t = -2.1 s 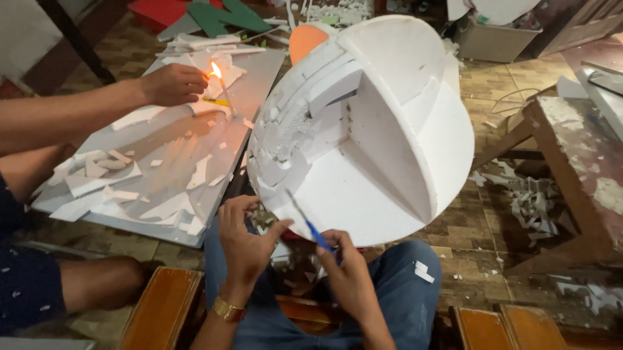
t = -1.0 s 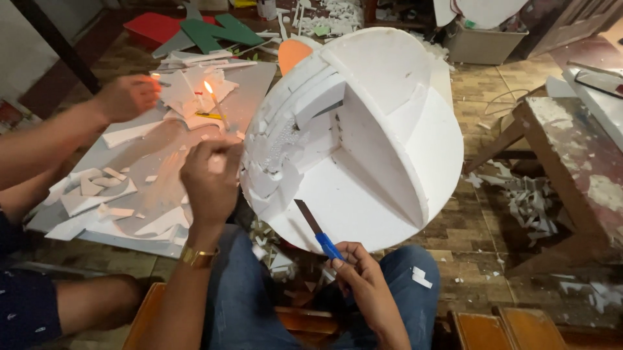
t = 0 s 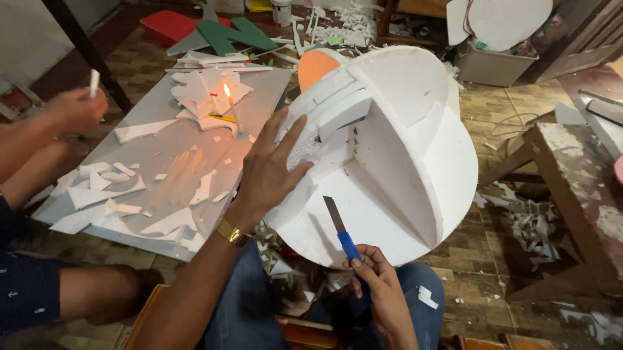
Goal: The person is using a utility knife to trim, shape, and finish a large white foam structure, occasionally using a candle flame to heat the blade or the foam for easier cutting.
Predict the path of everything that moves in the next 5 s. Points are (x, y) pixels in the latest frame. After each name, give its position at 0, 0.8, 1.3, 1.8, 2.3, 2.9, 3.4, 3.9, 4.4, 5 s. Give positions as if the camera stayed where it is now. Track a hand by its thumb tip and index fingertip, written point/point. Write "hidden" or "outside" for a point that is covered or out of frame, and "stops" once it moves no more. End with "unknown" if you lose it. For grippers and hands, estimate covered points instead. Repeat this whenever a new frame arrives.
blue utility knife: (344, 236) (343, 239) (383, 220) (354, 230) (347, 230) (353, 229) (350, 210) (345, 232) (230, 188) (217, 185)
left hand: (307, 164)/(303, 118) (300, 162)/(285, 121) (254, 165)/(249, 139) (280, 213)/(251, 157) (285, 206)/(256, 171) (293, 205)/(251, 170) (284, 204)/(249, 169) (196, 199)/(215, 211) (174, 216)/(169, 216) (172, 146)/(171, 146)
right hand: (355, 260)/(350, 251) (355, 261)/(351, 250) (386, 242)/(377, 236) (358, 244)/(346, 241) (351, 246)/(342, 242) (354, 245)/(347, 242) (348, 229)/(353, 214) (353, 256)/(360, 247) (220, 206)/(230, 189) (215, 223)/(212, 209)

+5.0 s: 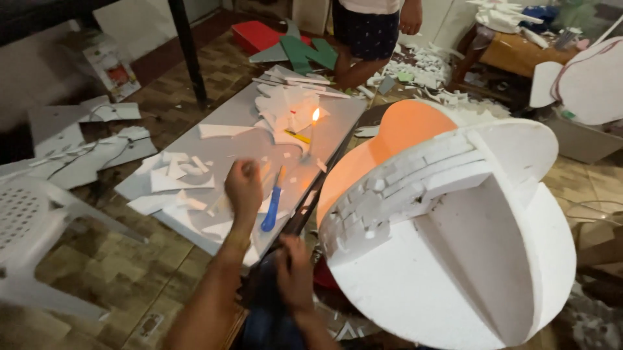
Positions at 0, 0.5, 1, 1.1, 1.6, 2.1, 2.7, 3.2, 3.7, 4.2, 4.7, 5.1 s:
long white foam piece: (274, 109) (274, 109) (270, 110) (261, 116) (213, 161) (469, 266) (480, 234) (468, 231) (479, 224) (475, 205) (473, 215) (473, 211)
left hand: (256, 166)/(255, 165) (292, 135)/(273, 123) (280, 138)/(271, 133) (265, 143)/(258, 141) (199, 180)/(196, 176) (381, 293)/(393, 276) (448, 215)/(440, 183) (394, 247)/(382, 224) (431, 213)/(406, 164) (442, 215)/(424, 184) (434, 215)/(421, 195) (433, 223)/(420, 196)
right hand: (279, 255)/(279, 238) (284, 275)/(286, 262) (288, 262)/(289, 248) (289, 262)/(289, 249) (293, 295)/(289, 283) (435, 275)/(438, 245) (439, 238)/(443, 221) (522, 256)/(544, 245) (456, 213)/(457, 205) (462, 208)/(456, 200) stops

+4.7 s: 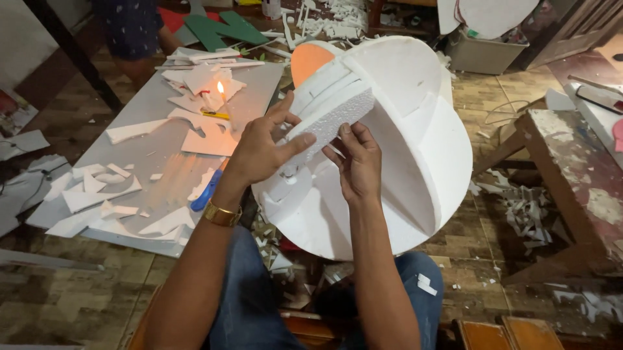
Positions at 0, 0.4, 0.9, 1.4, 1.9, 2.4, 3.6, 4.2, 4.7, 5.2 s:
long white foam piece: (329, 124) (329, 121) (330, 121) (330, 122) (333, 116) (302, 123) (130, 176) (126, 184) stops
translucent glue stick: hidden hidden hidden hidden hidden hidden (211, 105) (223, 101) stops
left hand: (311, 138)/(304, 126) (315, 146)/(303, 126) (314, 149)/(300, 132) (314, 146)/(293, 103) (313, 148)/(298, 127) (286, 144)/(266, 131) (144, 197)/(156, 180) (131, 202)/(153, 187) stops
right hand: (344, 126)/(343, 124) (346, 126)/(343, 124) (346, 126)/(344, 121) (344, 127)/(343, 121) (347, 127)/(346, 118) (364, 154)/(362, 149) (194, 121)/(196, 121) (225, 114)/(219, 115) stops

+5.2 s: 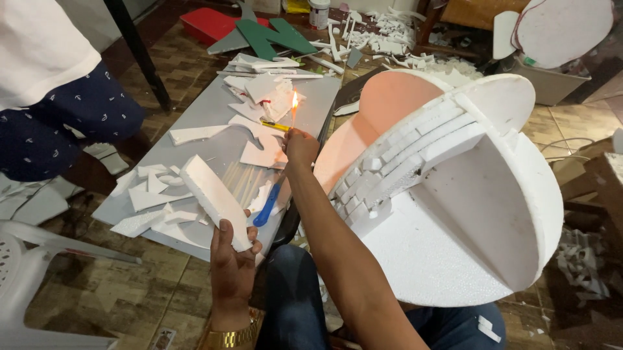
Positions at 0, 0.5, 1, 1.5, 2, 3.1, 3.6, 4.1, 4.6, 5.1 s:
long white foam piece: (216, 201) (216, 202) (217, 202) (219, 203) (219, 204) (216, 198) (367, 164) (408, 156) stops
translucent glue stick: (294, 118) (296, 118) (295, 117) (295, 119) (295, 118) (299, 72) (498, 184) (463, 166) (460, 163) (466, 161)
left hand: (223, 221)/(235, 207) (221, 222)/(234, 206) (224, 222)/(233, 205) (225, 223)/(237, 209) (227, 224)/(237, 208) (226, 221)/(229, 201) (383, 209)/(344, 163) (429, 198)/(383, 153) (424, 200)/(381, 154) (423, 201)/(381, 154)
right hand: (293, 131)/(288, 130) (297, 131)/(290, 131) (298, 130)/(293, 132) (297, 131)/(294, 133) (299, 131)/(294, 130) (295, 103)/(288, 98) (510, 210)/(480, 201) (478, 181)/(458, 189) (477, 178)/(449, 177) (475, 169)/(468, 176)

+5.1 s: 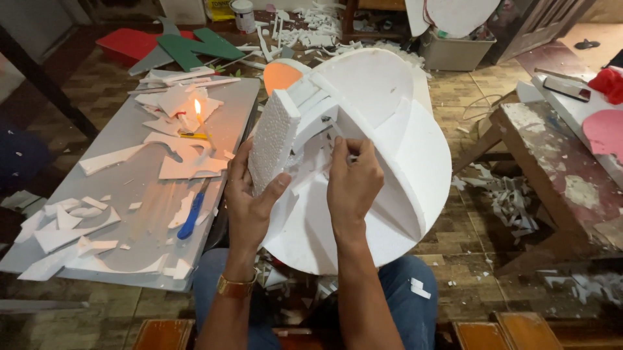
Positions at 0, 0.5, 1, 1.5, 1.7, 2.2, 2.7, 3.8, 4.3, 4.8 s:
long white foam piece: (274, 141) (276, 140) (279, 143) (300, 151) (302, 151) (305, 141) stops
translucent glue stick: (333, 133) (328, 143) (366, 161) (406, 180) (435, 143) (362, 106) (365, 106) (368, 133) (356, 126) (344, 118)
left hand: (291, 177)/(254, 142) (294, 177)/(256, 141) (296, 178)/(258, 141) (306, 181)/(267, 142) (299, 173)/(272, 147) (303, 161)/(289, 138) (308, 155)/(267, 116) (308, 156)/(283, 147) (305, 158)/(284, 149) (301, 158)/(283, 149)
right hand: (341, 139)/(340, 146) (326, 152)/(319, 157) (315, 153)/(310, 169) (372, 173)/(398, 161) (403, 136)/(416, 127) (338, 123)/(349, 105) (339, 124)/(354, 109) (381, 143)/(371, 168) (368, 134)/(365, 141) (351, 128)/(352, 132)

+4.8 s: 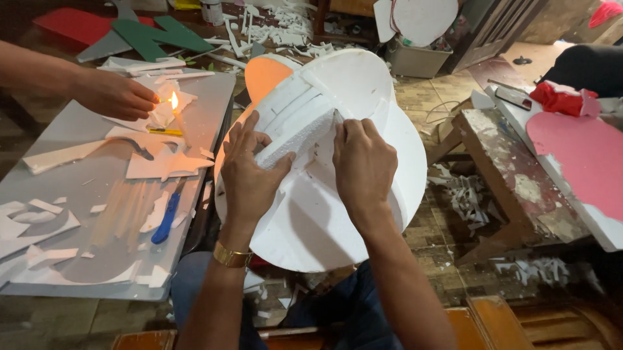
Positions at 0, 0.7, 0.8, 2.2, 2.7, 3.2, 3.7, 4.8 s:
translucent glue stick: (338, 117) (336, 117) (337, 117) (361, 99) (357, 102) (360, 99) (359, 99) hidden
left hand: (293, 156)/(274, 145) (294, 157)/(274, 149) (293, 156)/(272, 147) (289, 156)/(250, 115) (279, 166)/(260, 166) (284, 169)/(249, 120) (291, 165)/(240, 117) (44, 307)/(6, 299)
right hand: (345, 126)/(345, 131) (346, 121)/(349, 147) (343, 126)/(346, 152) (336, 126)/(358, 127) (334, 128)/(352, 126) (334, 126)/(356, 124) (333, 128)/(354, 125) (153, 208)/(164, 194)

